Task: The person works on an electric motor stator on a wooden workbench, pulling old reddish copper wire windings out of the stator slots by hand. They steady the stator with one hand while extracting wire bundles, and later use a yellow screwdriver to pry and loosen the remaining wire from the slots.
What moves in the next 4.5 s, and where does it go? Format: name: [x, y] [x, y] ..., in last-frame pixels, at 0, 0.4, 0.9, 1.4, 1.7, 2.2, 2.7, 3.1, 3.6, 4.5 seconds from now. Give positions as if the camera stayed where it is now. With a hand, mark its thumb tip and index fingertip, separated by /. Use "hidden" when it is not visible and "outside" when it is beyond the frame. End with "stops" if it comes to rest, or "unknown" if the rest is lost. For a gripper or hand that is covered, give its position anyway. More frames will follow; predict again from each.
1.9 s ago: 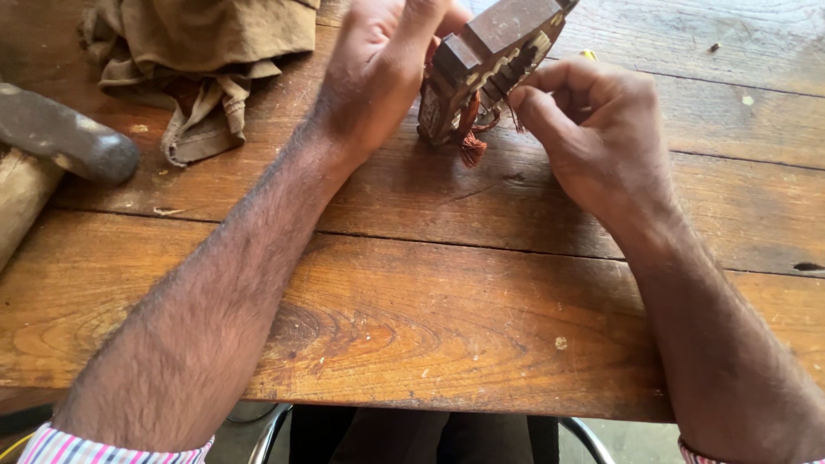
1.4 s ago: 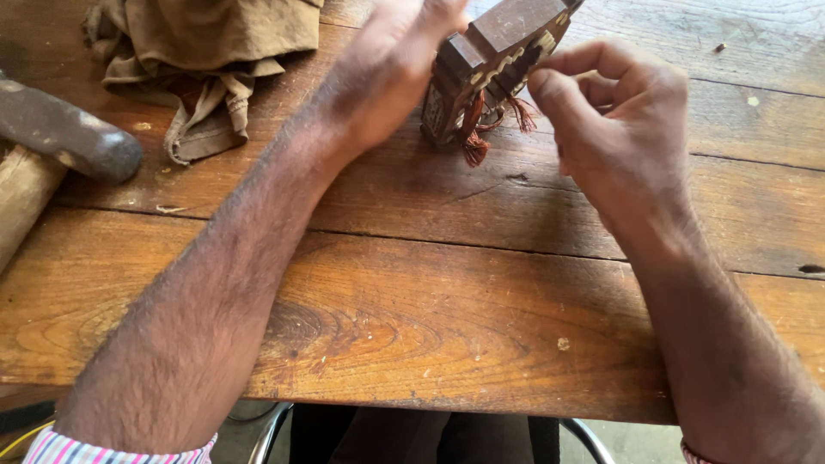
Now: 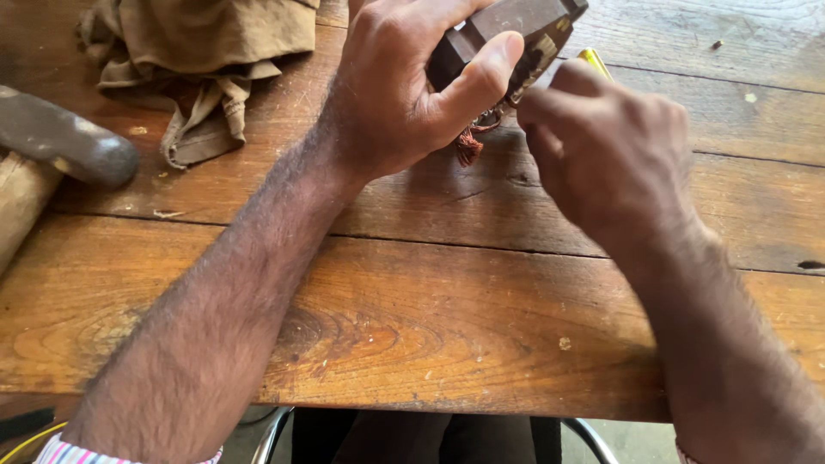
left hand: [507, 48]/[501, 18] [504, 47]/[500, 14] [504, 44]/[502, 14] [499, 47]/[494, 28] [498, 50]/[490, 30] [506, 51]/[499, 25] [495, 47]/[491, 43] [459, 2]/[509, 65] outside/[513, 50] outside/[506, 42]
right hand: [519, 118]/[524, 118] [518, 120]/[534, 104] [511, 121]/[538, 84] [512, 114]/[531, 93] [499, 116]/[518, 105] [514, 116]/[533, 112] [512, 108]/[518, 100] [536, 94]/[544, 86] [516, 113]/[532, 97] [524, 79]/[538, 80]

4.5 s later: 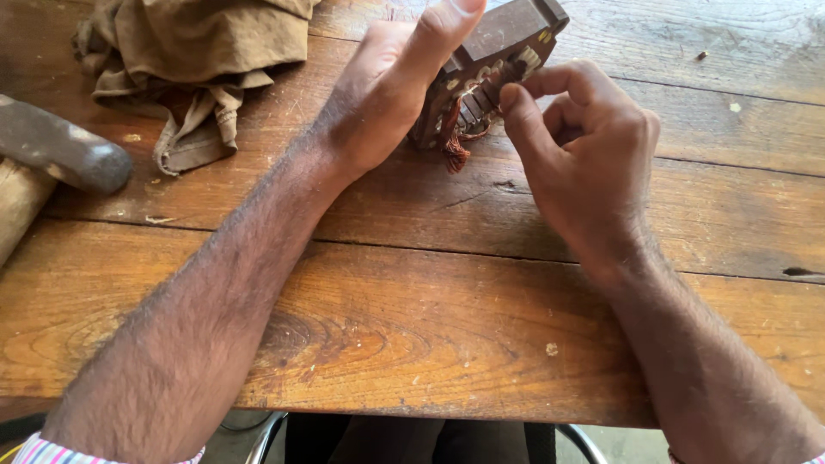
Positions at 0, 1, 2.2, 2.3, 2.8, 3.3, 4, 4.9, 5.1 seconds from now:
thin copper wire bundle: [500, 108] [506, 118] [497, 109] [496, 107] [499, 106] [495, 108] [500, 105] [508, 124] [508, 124]
left hand: outside/[492, 54] [419, 12]/[482, 29] [425, 20]/[485, 52] [426, 14]/outside outside [442, 2]/outside outside/[495, 75] [453, 12]/[479, 32] [461, 25]/[476, 30]
right hand: [510, 89]/[524, 90] [510, 127]/[515, 111] [510, 102]/[516, 95] [511, 100]/[520, 97] [498, 109]/[521, 101] [499, 108]/[513, 105] [496, 106]/[518, 105] [545, 81]/[557, 94] [543, 82]/[545, 86]

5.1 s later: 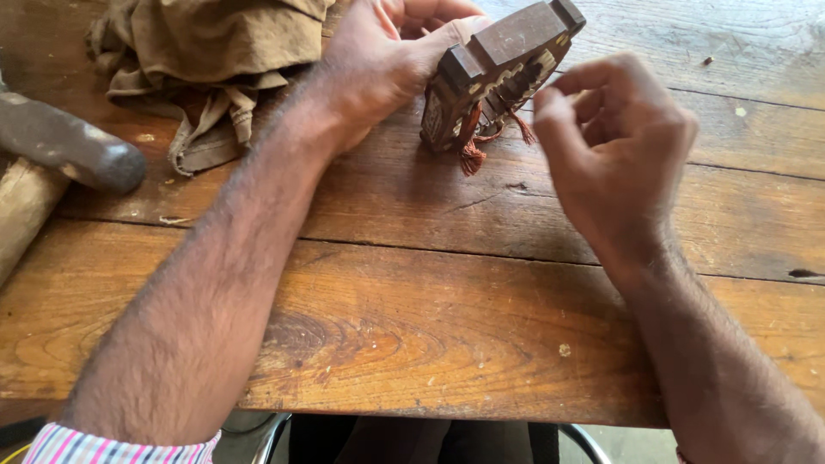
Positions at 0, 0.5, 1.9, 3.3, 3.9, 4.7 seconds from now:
thin copper wire bundle: [522, 126] [514, 115] [508, 106] [508, 114] [512, 110] [513, 118]
left hand: [478, 28]/[492, 33] outside/[514, 2] outside/[509, 9] outside/[491, 48] outside/[502, 36] [472, 93]/[467, 78]
right hand: [557, 85]/[559, 89] [513, 112]/[521, 107] [503, 110]/[516, 95] [518, 108]/[522, 99] [527, 107]/[534, 101] [515, 128]/[525, 121]

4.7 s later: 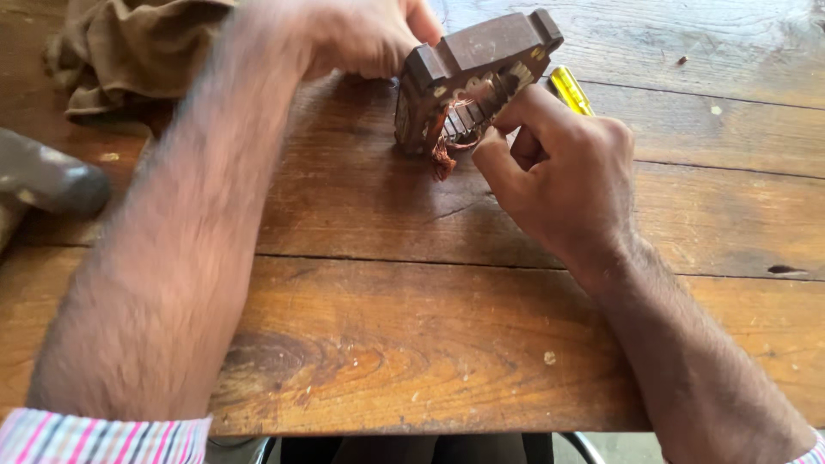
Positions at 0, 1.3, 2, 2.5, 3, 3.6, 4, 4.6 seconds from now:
left hand: [448, 100]/[443, 84] [458, 84]/[445, 69] [381, 20]/[401, 50] [494, 54]/[471, 122] [497, 53]/[478, 114] [494, 41]/[478, 117] [488, 43]/[479, 113] [483, 45]/[479, 116]
right hand: [492, 135]/[501, 127] [300, 463]/[349, 440] [526, 111]/[536, 125] [505, 126]/[513, 117] [511, 135]/[511, 118] [500, 129]/[502, 112] [514, 123]/[520, 115] [499, 123]/[504, 111]

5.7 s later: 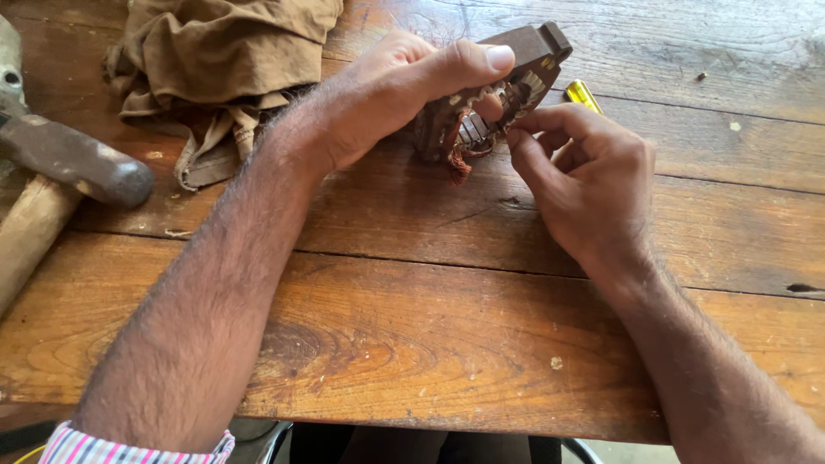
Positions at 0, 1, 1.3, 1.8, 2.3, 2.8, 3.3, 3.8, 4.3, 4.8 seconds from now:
left hand: [500, 58]/[488, 116] [492, 25]/[514, 49] [456, 10]/[480, 41] [415, 48]/[415, 31] [404, 69]/[432, 41] [401, 79]/[398, 85] [399, 47]/[412, 50] outside/[485, 28] outside/[491, 84] [479, 12]/[499, 84]
right hand: [517, 132]/[521, 123] [506, 147]/[526, 135] [505, 147]/[523, 151] [506, 147]/[526, 154] [504, 145]/[523, 151] [507, 141]/[517, 152] [509, 147]/[528, 155] [520, 157]/[518, 136] [521, 139]/[525, 128] [507, 134]/[501, 140]

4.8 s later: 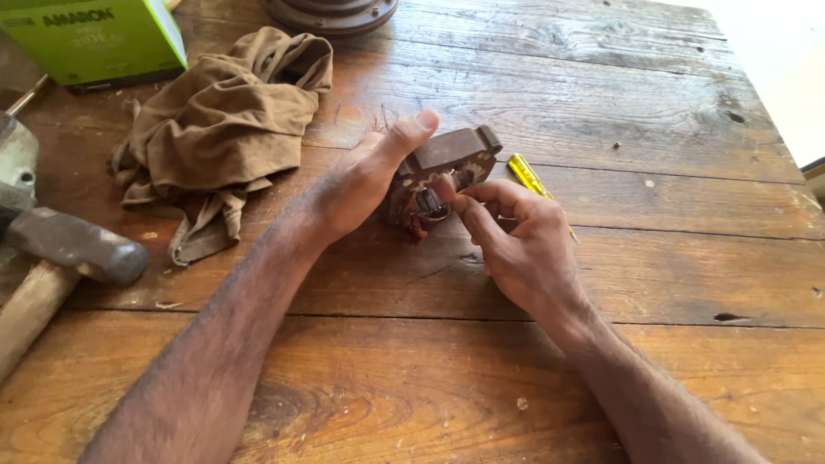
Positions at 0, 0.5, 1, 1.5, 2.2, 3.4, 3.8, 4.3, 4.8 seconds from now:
left hand: [422, 117]/[447, 164] [430, 125]/[453, 172] [416, 114]/[440, 145] [392, 107]/[439, 139] [422, 129]/[444, 133] [430, 145]/[427, 141] [391, 105]/[387, 123] [381, 95]/[426, 126] [396, 114]/[428, 98]
right hand: [458, 202]/[456, 206] [465, 196]/[456, 200] [472, 207]/[488, 205] [471, 213]/[476, 207] [464, 218]/[474, 209] [467, 213]/[475, 205] [474, 209]/[481, 209] [470, 203]/[471, 211] [466, 191]/[460, 197]

